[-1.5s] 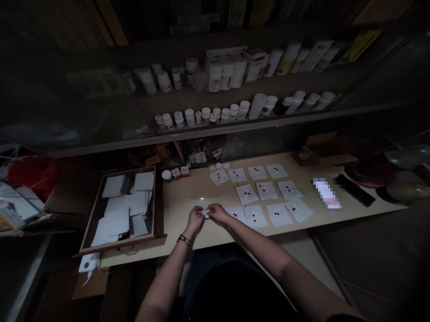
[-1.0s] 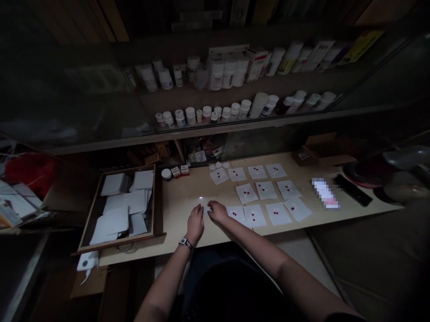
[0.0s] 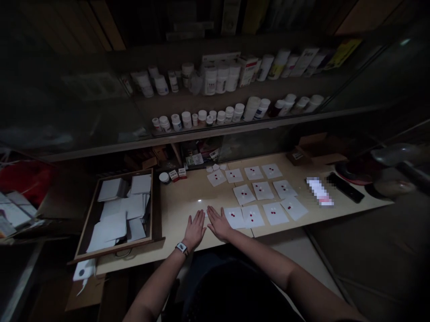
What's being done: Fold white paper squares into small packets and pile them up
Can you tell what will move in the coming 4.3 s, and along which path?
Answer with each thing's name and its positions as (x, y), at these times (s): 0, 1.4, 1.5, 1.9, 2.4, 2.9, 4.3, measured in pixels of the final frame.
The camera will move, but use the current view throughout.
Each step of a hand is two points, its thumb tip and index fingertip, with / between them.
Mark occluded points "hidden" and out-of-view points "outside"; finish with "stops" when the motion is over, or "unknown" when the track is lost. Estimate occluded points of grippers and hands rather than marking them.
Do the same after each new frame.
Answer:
small folded white paper packet: (206, 221) (206, 211) (206, 211) (213, 193) (230, 166) stops
white paper square with red pills: (234, 216) (234, 216) (234, 216) (234, 216) (234, 216) (232, 215) (203, 224)
left hand: (204, 226)/(206, 213) (204, 216)/(207, 207) (204, 216)/(207, 208) (203, 211)/(206, 204) (209, 206)/(212, 200) (224, 227)/(228, 215) (203, 234)/(203, 224)
right hand: (208, 223)/(206, 210) (207, 215)/(206, 211) (207, 215)/(205, 211) (216, 196)/(215, 192) (231, 168)/(230, 167) (235, 211)/(230, 205) (211, 228)/(207, 224)

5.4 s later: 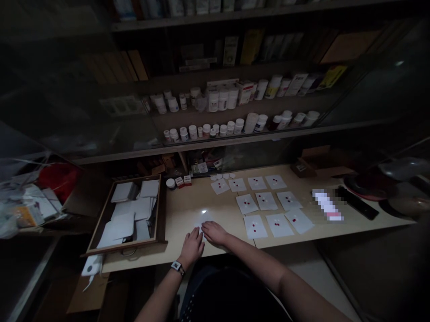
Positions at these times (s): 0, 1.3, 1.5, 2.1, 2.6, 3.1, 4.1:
white paper square with red pills: (201, 232) (207, 225) (207, 222) (209, 221) (208, 222) (207, 223) (208, 228)
left hand: (202, 243)/(203, 233) (202, 229)/(202, 232) (201, 225)/(202, 227) (204, 229)/(209, 222) (209, 234)/(209, 222) (207, 234)/(208, 220) (203, 231)/(210, 221)
right hand: (204, 235)/(201, 230) (212, 232)/(211, 231) (212, 226)/(211, 227) (213, 222)/(211, 224) (213, 221)/(211, 222) (211, 234)/(208, 222) (214, 238)/(208, 228)

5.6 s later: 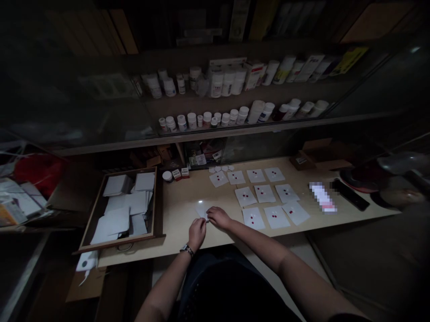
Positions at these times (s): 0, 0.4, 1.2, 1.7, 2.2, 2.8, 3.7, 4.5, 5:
left hand: (204, 223)/(207, 222) (202, 219)/(200, 212) (201, 225)/(205, 215) stops
right hand: (208, 220)/(207, 220) (206, 218)/(206, 217) (206, 213)/(207, 214) (203, 205)/(202, 199) (202, 203)/(201, 200) (201, 206)/(198, 206) (203, 213)/(201, 213) (206, 221)/(200, 213) (208, 225)/(203, 213)

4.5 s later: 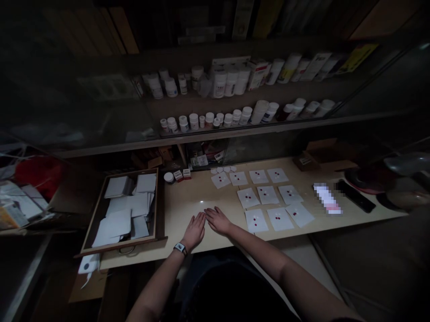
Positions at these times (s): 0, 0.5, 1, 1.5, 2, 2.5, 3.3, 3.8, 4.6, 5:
left hand: (202, 229)/(206, 216) (203, 229)/(206, 217) (205, 225)/(207, 215) (209, 228)/(210, 218) (211, 226)/(211, 219) (210, 225)/(213, 218) (212, 227)/(211, 216) (209, 230)/(211, 217) (206, 229)/(213, 219) (209, 230)/(213, 218)
right hand: (208, 223)/(202, 215) (210, 227)/(205, 215) (210, 226)/(205, 214) (212, 215)/(209, 214) (211, 209)/(207, 208) (209, 210)/(207, 209) (209, 212)/(209, 213) (211, 214)/(211, 216) (213, 217)/(211, 217) (217, 220)/(212, 215)

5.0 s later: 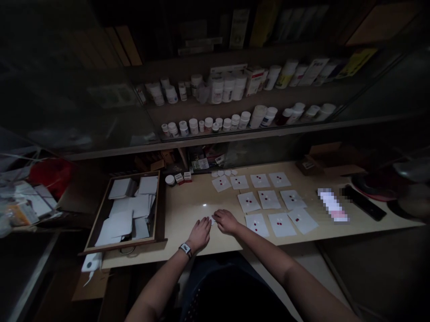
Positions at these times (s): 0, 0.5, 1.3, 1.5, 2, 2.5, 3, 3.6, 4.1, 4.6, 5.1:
left hand: (208, 234)/(212, 221) (211, 233)/(214, 221) (213, 236)/(214, 222) (213, 235)/(213, 222) (213, 236)/(213, 221) (213, 236)/(213, 222) (214, 238)/(214, 223) (214, 237)/(213, 226) (212, 239)/(214, 226) (203, 232)/(208, 222) (199, 231)/(210, 222)
right hand: (217, 223)/(211, 218) (216, 229)/(211, 219) (213, 214)/(211, 214) (212, 213)/(211, 214) (212, 215)/(211, 214) (211, 217)/(211, 216) (213, 217)/(212, 218) (213, 227)/(210, 223) (215, 228)/(211, 220) stops

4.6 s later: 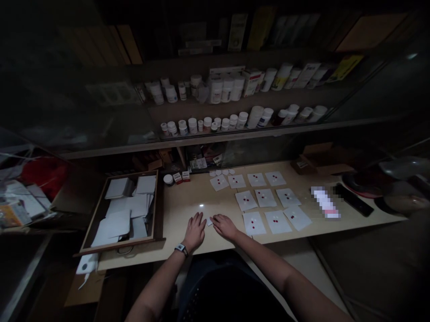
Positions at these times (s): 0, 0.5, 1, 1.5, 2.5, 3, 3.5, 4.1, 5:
left hand: (201, 231)/(207, 221) (198, 230)/(208, 220) (202, 229)/(209, 219) (211, 227)/(210, 224) (205, 223)/(207, 219) (207, 219)/(207, 217) stops
right hand: (214, 226)/(209, 219) (215, 229)/(208, 221) (216, 229)/(208, 221) (213, 230)/(209, 221) (212, 220)/(209, 216) (208, 219)/(209, 214) (208, 213)/(208, 216) (209, 213)/(208, 217) (210, 219)/(208, 218)

